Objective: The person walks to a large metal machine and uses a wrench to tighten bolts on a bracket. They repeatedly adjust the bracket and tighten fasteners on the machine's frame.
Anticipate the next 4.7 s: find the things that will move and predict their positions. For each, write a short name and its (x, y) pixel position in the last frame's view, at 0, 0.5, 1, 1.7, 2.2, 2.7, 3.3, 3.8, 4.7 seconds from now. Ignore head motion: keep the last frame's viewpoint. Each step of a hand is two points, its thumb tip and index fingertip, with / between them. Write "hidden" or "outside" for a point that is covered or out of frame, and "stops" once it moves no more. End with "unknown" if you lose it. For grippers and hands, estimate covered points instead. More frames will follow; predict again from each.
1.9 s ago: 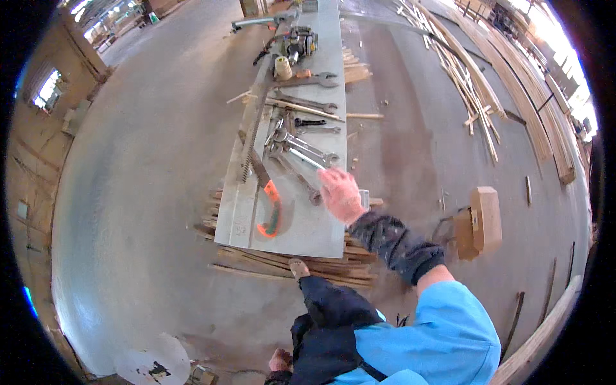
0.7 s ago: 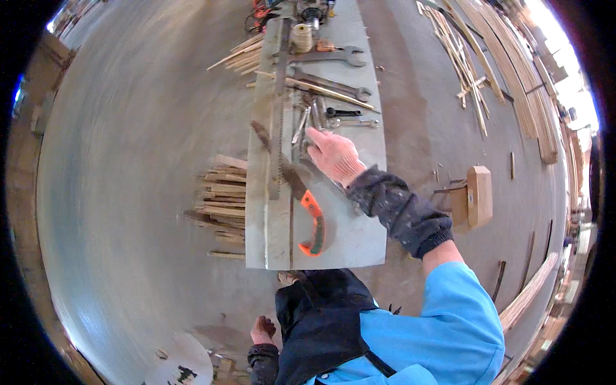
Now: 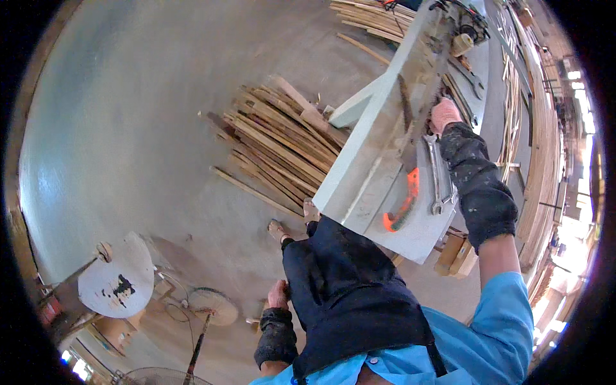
L-shaped metal hex key: hidden hidden (427, 122) (364, 202) (342, 213) (254, 212) (121, 174) (107, 124) hidden
left hand: (280, 282)/(285, 287) (280, 277)/(282, 283) (245, 249)/(246, 255) (345, 217)/(347, 216) (349, 226)/(353, 224) (261, 217)/(261, 220) (117, 177)/(118, 182) (108, 128)/(106, 131) outside
right hand: (436, 123)/(440, 120) (436, 129)/(443, 125) (428, 130)/(431, 131) (381, 238)/(380, 198) (363, 248)/(362, 206) (298, 240)/(295, 205) (255, 196)/(256, 193) (197, 85)/(200, 86) (211, 11)/(212, 16)

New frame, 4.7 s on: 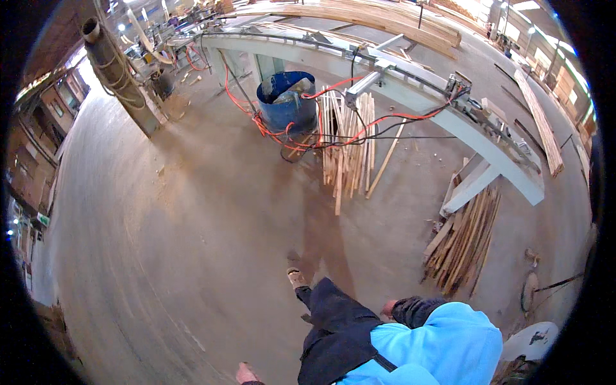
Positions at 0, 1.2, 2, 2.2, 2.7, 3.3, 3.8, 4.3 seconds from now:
L-shaped metal hex key: hidden (182, 155) (214, 63) (220, 52) (237, 21) stops
left hand: (247, 362)/(253, 367) (182, 160)/(184, 164) (194, 116)/(194, 118) (197, 92)/(196, 93) (241, 27)/(241, 28) (245, 26)/(247, 26) stops
right hand: (380, 316)/(383, 314) (274, 198)/(276, 196) (241, 100)/(244, 103) (238, 93)/(241, 95) (239, 84)/(241, 87) (241, 85)/(242, 88) (239, 64)/(243, 66) (257, 32)/(263, 30)

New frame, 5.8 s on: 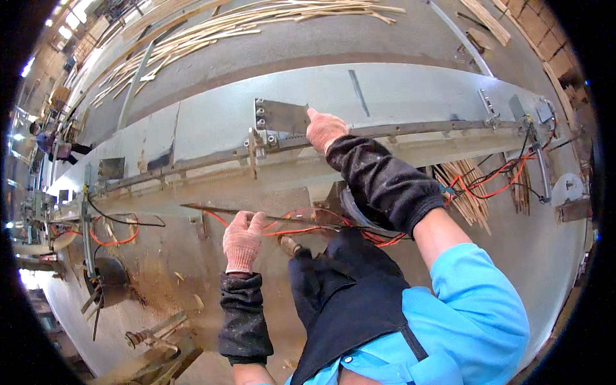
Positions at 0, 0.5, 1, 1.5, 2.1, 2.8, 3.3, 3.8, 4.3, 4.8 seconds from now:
L-shaped metal hex key: (253, 160) (253, 160) (255, 135) (254, 133) (240, 143) (245, 138) (243, 138) (253, 132) (230, 103) (412, 197)
left hand: (257, 213)/(255, 218) (243, 141)/(246, 137) (257, 137)/(256, 129) (262, 145)/(256, 133) (236, 160)/(238, 137) (239, 140)/(237, 122) (243, 134)/(243, 122) (254, 138)/(243, 134) (220, 109)/(214, 114) (393, 186)/(391, 189)
right hand: (313, 125)/(314, 121) (319, 123)/(320, 113) (308, 129)/(315, 130) (309, 134)/(313, 132) (309, 136)/(311, 134) (310, 135)/(312, 136) (313, 133)/(315, 136) (377, 217)/(376, 209) (377, 317)/(380, 313) (428, 303)/(428, 299)

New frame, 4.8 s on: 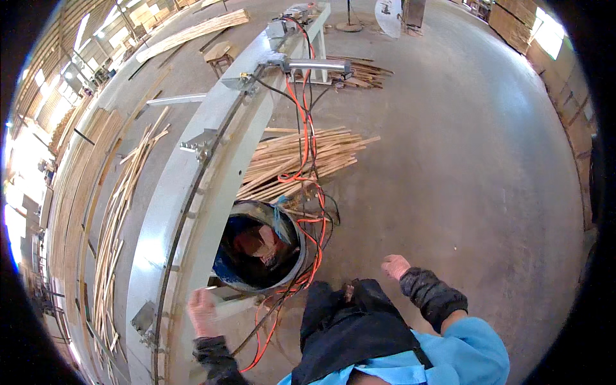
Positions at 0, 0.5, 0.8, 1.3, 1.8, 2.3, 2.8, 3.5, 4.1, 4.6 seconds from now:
L-shaped metal hex key: (208, 289) (227, 207) (190, 157) (190, 160) (190, 166) (193, 166) (187, 165) (193, 165) (192, 162) (194, 168)
bolted steel stop bracket: (199, 143) (199, 143) (199, 143) (199, 143) (199, 143) (199, 143) (201, 162) stops
left hand: (200, 292)/(205, 293) (223, 208)/(228, 209) (190, 159)/(190, 161) (192, 156)/(190, 160) (192, 161)/(190, 166) (191, 158)/(189, 174) stops
right hand: (384, 266)/(383, 261) (378, 229)/(379, 229) (353, 184)/(351, 183) (300, 146)/(298, 151) (285, 140)/(282, 148) (217, 130)/(209, 127) (213, 142)/(213, 142) stops

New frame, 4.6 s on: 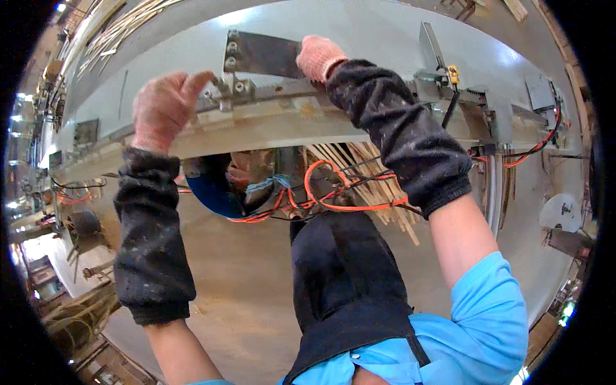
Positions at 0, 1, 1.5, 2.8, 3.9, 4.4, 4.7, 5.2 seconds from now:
L-shaped metal hex key: (204, 93) (184, 88) (184, 88) hidden (204, 74) hidden hidden hidden
left hand: (211, 73)/(188, 88) (183, 192)/(188, 183) (245, 251)/(252, 250) (242, 238)/(248, 234) (191, 65)/(185, 72) (181, 60)/(173, 72) (287, 166)/(278, 126) (450, 304)/(449, 294)
right hand: (309, 63)/(311, 63) (159, 44)/(188, 59) (151, 25)/(160, 50) (171, 102)/(195, 124) (348, 237)/(345, 245) (359, 306)/(355, 306) (337, 313)/(339, 312) (393, 326)/(389, 328)

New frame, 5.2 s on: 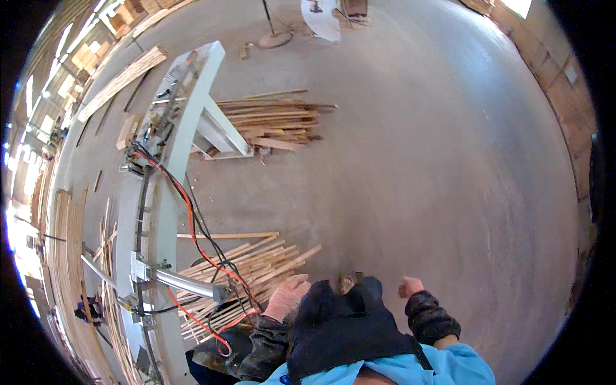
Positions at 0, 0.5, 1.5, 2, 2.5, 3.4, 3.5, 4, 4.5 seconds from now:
rusty brown wrench: hidden hidden (167, 84) (167, 84) (167, 84) (166, 85) (165, 82) (158, 73) (167, 93)
left hand: (306, 288)/(304, 279) (302, 214)/(305, 214) (252, 192)/(256, 197) (265, 190)/(266, 193) (271, 183)/(275, 185) (268, 181)/(270, 184) (266, 181)/(268, 184) (190, 111)/(192, 113) (193, 101)/(197, 101)
right hand: (396, 284)/(399, 287) (393, 232)/(397, 231) (223, 90)/(224, 93) (177, 89)/(174, 95) (182, 89)/(179, 93) (184, 93)/(180, 97) (182, 91)/(179, 95) (175, 90)/(168, 94) (175, 80)/(175, 77)

